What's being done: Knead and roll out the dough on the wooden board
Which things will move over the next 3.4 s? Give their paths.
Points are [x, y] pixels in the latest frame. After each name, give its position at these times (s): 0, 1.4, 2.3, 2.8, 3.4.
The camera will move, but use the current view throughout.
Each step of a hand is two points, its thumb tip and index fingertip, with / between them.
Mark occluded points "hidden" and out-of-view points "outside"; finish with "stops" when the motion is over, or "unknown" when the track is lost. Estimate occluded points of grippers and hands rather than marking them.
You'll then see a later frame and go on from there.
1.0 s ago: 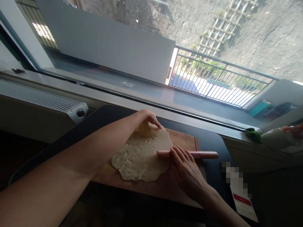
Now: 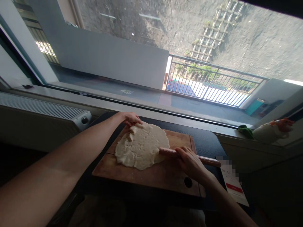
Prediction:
flat sheet of dough: [142, 146] [142, 141] [148, 148] [146, 159] [147, 159]
wooden rolling pin: [189, 157] [186, 158] [192, 151] [195, 168] [192, 153]
left hand: [144, 126]/[139, 125] [153, 166]/[151, 161] [163, 174]/[164, 171] [164, 140]/[158, 131] [162, 137]/[161, 136]
right hand: [180, 158]/[175, 153] [235, 164]/[232, 154] [188, 153]/[186, 147] [174, 153]/[174, 145] [174, 137]/[177, 131]

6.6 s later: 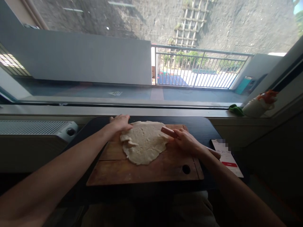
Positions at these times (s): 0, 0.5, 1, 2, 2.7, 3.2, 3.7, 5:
flat sheet of dough: [145, 143] [142, 137] [140, 137] [145, 144] [146, 146] [148, 146] hidden [145, 142]
wooden rolling pin: [189, 143] [179, 140] [175, 136] [186, 151] [182, 159] [184, 143] [175, 145] [181, 135]
left hand: [135, 128]/[133, 123] [165, 148]/[163, 147] [163, 143]/[161, 146] [148, 119]/[146, 118] [159, 125]/[161, 126] [159, 126]/[162, 126] unknown
right hand: [176, 138]/[172, 135] [171, 140]/[171, 137] [166, 138]/[166, 134] [165, 138]/[168, 131] [158, 152]/[162, 135] [166, 139]/[169, 131] [163, 137]/[160, 134] [159, 124]/[163, 120]

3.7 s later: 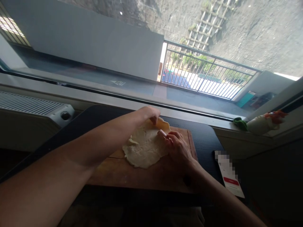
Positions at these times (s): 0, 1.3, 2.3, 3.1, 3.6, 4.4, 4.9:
flat sheet of dough: hidden [141, 140] [143, 138] [148, 140] [147, 139] [150, 154] [148, 156]
wooden rolling pin: [179, 151] [186, 141] [184, 149] [186, 142] [176, 170] [187, 171] [190, 170]
right hand: [167, 140]/[165, 137] [164, 125]/[168, 121] [159, 131]/[163, 123] [167, 127]/[169, 119] [154, 167]/[148, 160] [166, 170]/[165, 171] [168, 165]/[171, 164]

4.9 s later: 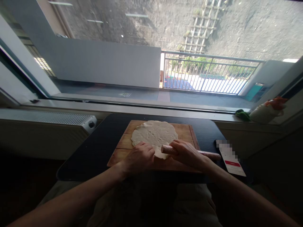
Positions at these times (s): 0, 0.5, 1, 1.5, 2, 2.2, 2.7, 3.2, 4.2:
wooden rolling pin: [190, 153] [188, 143] [186, 147] [186, 142] [181, 140] [183, 137] [186, 138] [185, 142] [186, 144]
left hand: [153, 156]/[152, 158] [169, 157]/[169, 153] [146, 124]/[147, 122] [145, 126]/[146, 123] [160, 136]/[166, 131] [166, 132]/[170, 128] [171, 138]/[171, 131] [173, 142]/[172, 132] [171, 143]/[171, 133]
right hand: [173, 150]/[175, 149] [169, 130]/[169, 135] [164, 134]/[167, 127] [165, 131]/[169, 124] [175, 138]/[176, 130] [184, 138]/[186, 130] [184, 142]/[187, 133] [184, 148]/[186, 136] [185, 149]/[187, 137]

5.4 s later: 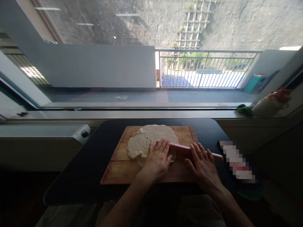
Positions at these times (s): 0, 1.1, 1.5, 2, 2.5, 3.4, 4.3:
wooden rolling pin: [188, 151] [187, 147] [188, 144] [188, 145] [187, 151] stops
left hand: [172, 152]/[171, 140] [172, 150]/[171, 139] [172, 146]/[172, 137] [172, 147]/[172, 138] [161, 173]/[164, 172] [132, 154]/[127, 162] [141, 162]/[143, 165]
right hand: [187, 155]/[191, 142] [187, 154]/[193, 141] [187, 149]/[193, 139] [187, 150]/[192, 139] [198, 156]/[190, 150] [195, 158]/[187, 152] [194, 159]/[187, 151]

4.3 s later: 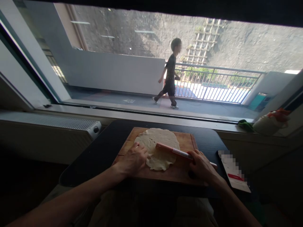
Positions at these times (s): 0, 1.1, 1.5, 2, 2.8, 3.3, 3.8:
wooden rolling pin: [186, 155] [175, 158] [174, 157] [174, 162] [161, 157] [169, 148] [183, 152]
left hand: [145, 159]/[146, 161] [159, 156]/[161, 147] [160, 155]/[163, 147] [159, 160]/[163, 150] [150, 152]/[151, 142] [133, 145]/[130, 147] [139, 140]/[138, 141]
right hand: [193, 162]/[186, 155] [179, 171]/[175, 155] [176, 173]/[179, 151] [181, 175]/[177, 156] [168, 165]/[166, 150] [186, 156]/[179, 151] [175, 154]/[172, 151]

